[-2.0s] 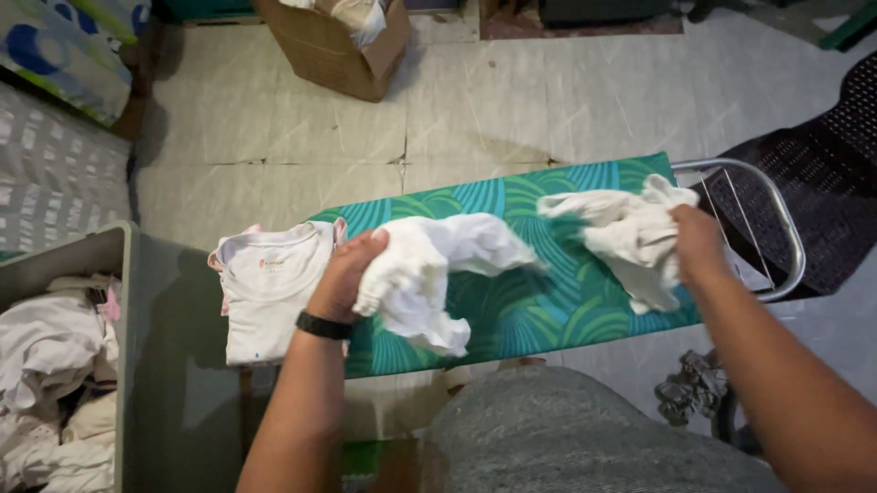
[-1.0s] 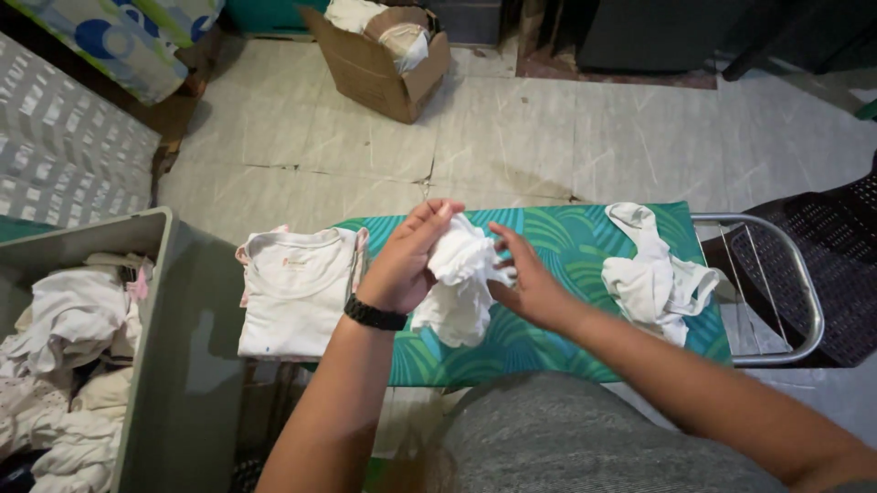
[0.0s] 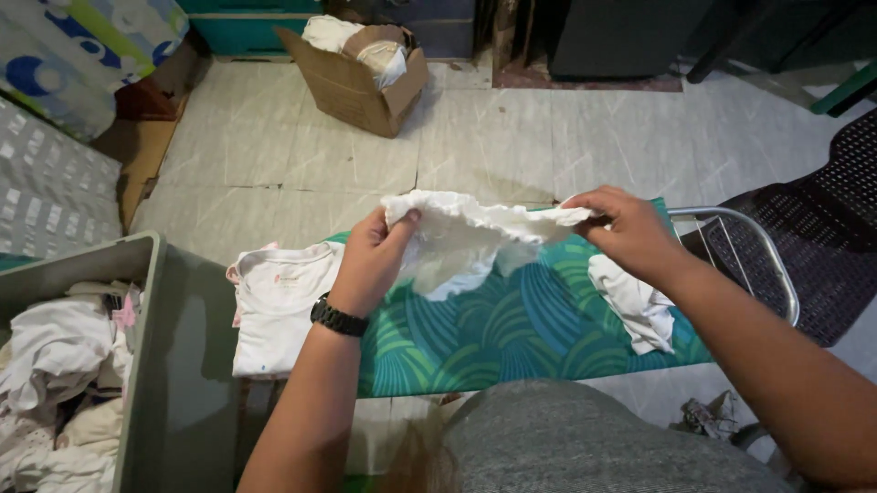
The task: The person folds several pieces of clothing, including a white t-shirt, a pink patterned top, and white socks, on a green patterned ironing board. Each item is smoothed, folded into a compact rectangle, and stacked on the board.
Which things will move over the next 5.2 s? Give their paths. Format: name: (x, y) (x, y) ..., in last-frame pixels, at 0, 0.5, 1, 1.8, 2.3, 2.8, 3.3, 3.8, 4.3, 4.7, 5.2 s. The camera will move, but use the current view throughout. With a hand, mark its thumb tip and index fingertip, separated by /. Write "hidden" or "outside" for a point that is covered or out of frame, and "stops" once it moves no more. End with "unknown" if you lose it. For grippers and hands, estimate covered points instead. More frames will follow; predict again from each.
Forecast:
white smocked ruffled top: (473, 240) (486, 241) (480, 234) (495, 226) (505, 217) (499, 308) (492, 280) (437, 278) (293, 299) (298, 303) (288, 309)
white tank top: (633, 299) (633, 299) (633, 299) (633, 299) (633, 299) (633, 299) (633, 299) (633, 299) (633, 299) (633, 299) (640, 264)
left hand: (413, 217)/(422, 212) (416, 185)/(425, 188) (409, 187)/(418, 183) (489, 219)/(499, 196) (481, 242)/(484, 215) (488, 371)/(496, 343) (472, 284)/(446, 278) (411, 280)/(387, 258) (274, 305)/(223, 281) (334, 296)/(302, 266) (413, 244)/(401, 226)
right hand: (578, 230)/(564, 207) (599, 225)/(573, 208) (587, 222)/(583, 213) (531, 205)/(530, 146) (535, 216)/(522, 199) (551, 380)/(527, 361) (524, 272)/(538, 246) (451, 293)/(452, 273) (318, 309)/(334, 268) (396, 303)/(401, 264) (640, 282)/(646, 279)

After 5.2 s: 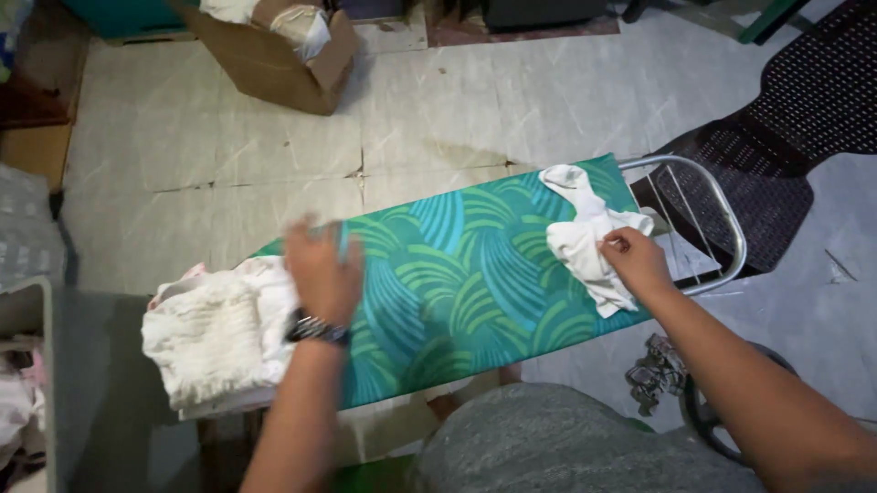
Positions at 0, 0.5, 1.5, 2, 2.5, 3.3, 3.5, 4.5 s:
white tank top: (593, 244) (573, 234) (478, 282) (478, 282) (475, 292) (457, 327) (471, 346) (628, 291)
left hand: (355, 243)/(338, 225) (547, 263)/(528, 213) (448, 315)/(445, 310) (443, 330)/(450, 303) (450, 279)/(452, 284) (450, 239)/(460, 251) (508, 244)/(495, 257) (569, 400)/(549, 401)
right hand: (596, 248)/(602, 243) (586, 216)/(576, 215) (527, 285)/(525, 278) (504, 310)/(500, 302) (477, 299)/(478, 281) (488, 297)/(470, 280) (473, 292)/(461, 278) (588, 183)/(519, 173)

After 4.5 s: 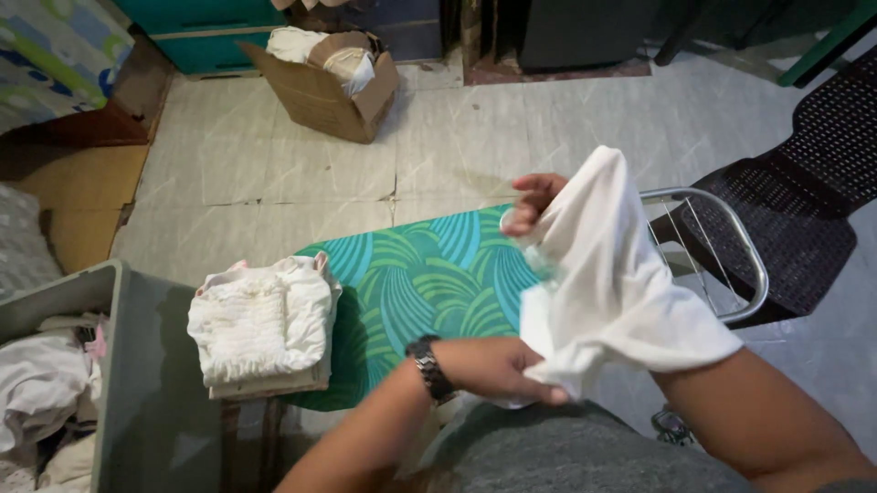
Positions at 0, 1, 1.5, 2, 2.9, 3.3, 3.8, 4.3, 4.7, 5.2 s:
white tank top: (610, 281) (518, 288) (468, 255) (505, 243) (488, 242) (519, 222) (479, 118) (482, 272) (476, 279) (480, 182)
left hand: (561, 391)/(547, 397) (446, 237)/(475, 252) (329, 238)/(365, 241) (302, 259)/(323, 269) (454, 227)/(465, 208) (429, 252)/(403, 232) (338, 122)/(340, 120) (428, 358)/(421, 344) (401, 350)/(391, 342) (349, 206)/(336, 197)
right hand: (580, 190)/(522, 183) (581, 215)/(501, 226) (606, 201)/(560, 199) (790, 130)/(742, 99) (505, 230)/(493, 223) (672, 188)/(659, 172) (689, 32)/(679, 44) (604, 311)/(592, 298) (563, 335)/(552, 317) (612, 141)/(613, 133)

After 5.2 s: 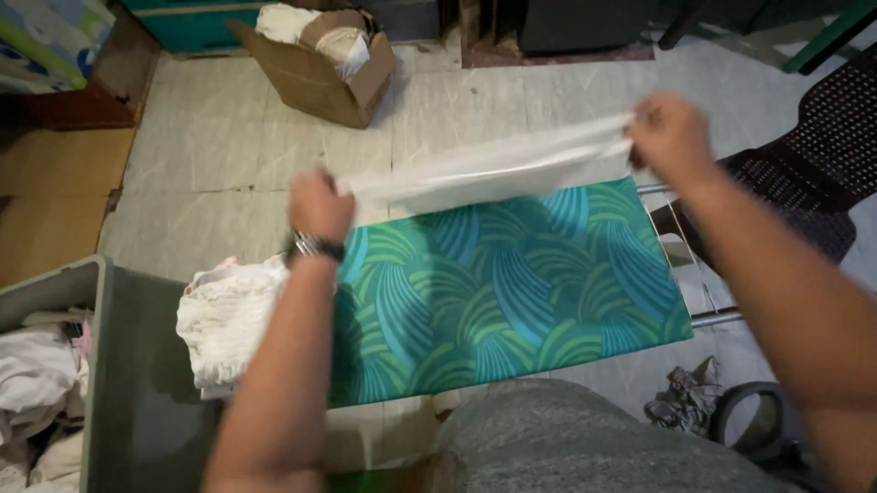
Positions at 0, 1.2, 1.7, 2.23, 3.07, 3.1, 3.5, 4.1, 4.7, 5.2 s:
white tank top: (486, 171) (461, 62) (456, 106) (472, 137) (470, 288) (470, 290) (482, 316) (503, 312) stops
left hand: (348, 195)/(333, 185) (266, 6)/(259, 19) (282, 71)/(289, 84) (195, 63)/(226, 50) (382, 394)/(394, 373) (388, 401)/(400, 381) (436, 453)/(436, 448) (483, 237)/(496, 227) (492, 231)/(495, 230) (500, 262)/(493, 260)
right hand: (627, 129)/(627, 121) outside (633, 42)/(608, 21) (723, 36)/(705, 29) (618, 317)/(602, 315) (616, 326)/(601, 324) (634, 363)/(622, 363) (643, 353)/(637, 348) (649, 348)/(647, 344) (650, 352)/(647, 346)

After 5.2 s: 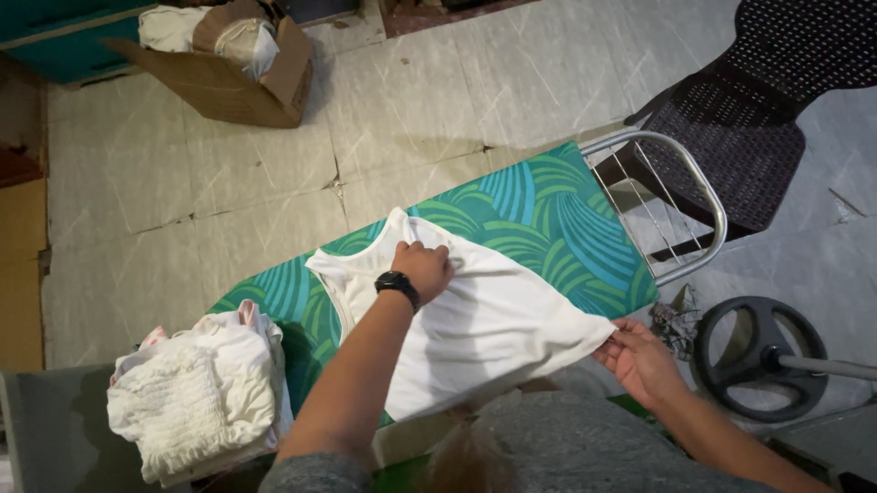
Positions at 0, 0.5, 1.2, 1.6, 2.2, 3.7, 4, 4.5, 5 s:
white tank top: (463, 315) (465, 317) (376, 160) (427, 242) (445, 288) (437, 277) stops
left hand: (448, 269)/(442, 266) (467, 248)/(459, 245) (209, 145)/(185, 124) (350, 352)/(351, 352) (417, 380)/(414, 375) (338, 320)/(335, 329) (328, 340)/(321, 352) (310, 334)/(308, 330) (325, 334)/(320, 345)
right hand: (617, 328)/(613, 322) (617, 323)/(618, 315) (566, 85)/(564, 64) (580, 277)/(571, 263) (577, 350)/(576, 340) (507, 213)/(518, 206) (528, 285)/(538, 280) (558, 310)/(566, 308) (562, 329)/(570, 332)

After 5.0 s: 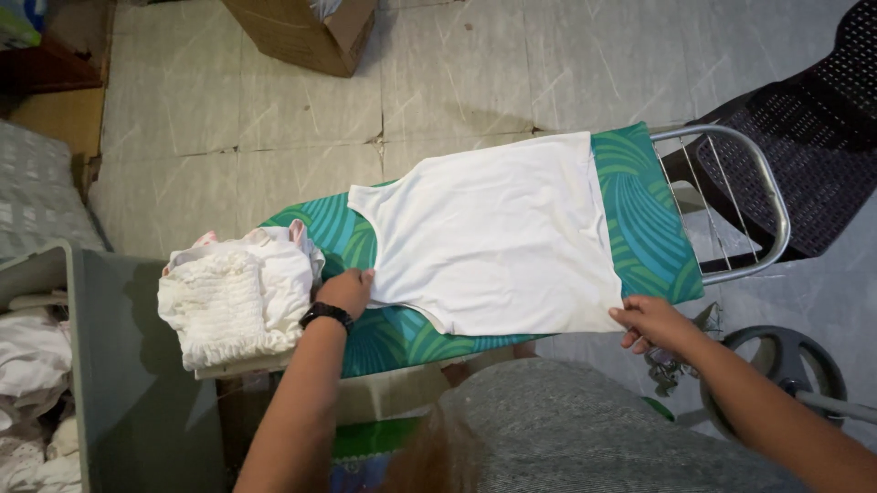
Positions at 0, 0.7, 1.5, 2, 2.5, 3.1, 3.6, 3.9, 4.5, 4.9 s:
white tank top: (493, 240) (496, 243) (492, 261) (487, 236) (493, 241) (503, 242) (502, 248) (499, 267) (490, 275) (492, 272)
left hand: (371, 271)/(362, 283) (374, 275)/(356, 274) (454, 364)/(453, 361) (450, 284)/(444, 282) (457, 287)/(444, 284) (423, 193)/(421, 172) (431, 245)/(432, 234) (430, 281)/(427, 268) (368, 274)/(357, 255) (478, 298)/(475, 276)
right hand: (610, 310)/(615, 316) (620, 313)/(617, 323) (620, 349)/(621, 342) (596, 258)/(595, 249) (607, 254)/(614, 243) (588, 158)/(571, 140) (603, 203)/(598, 196) (618, 252)/(608, 241) (591, 251)/(615, 243) (587, 248)/(598, 224)

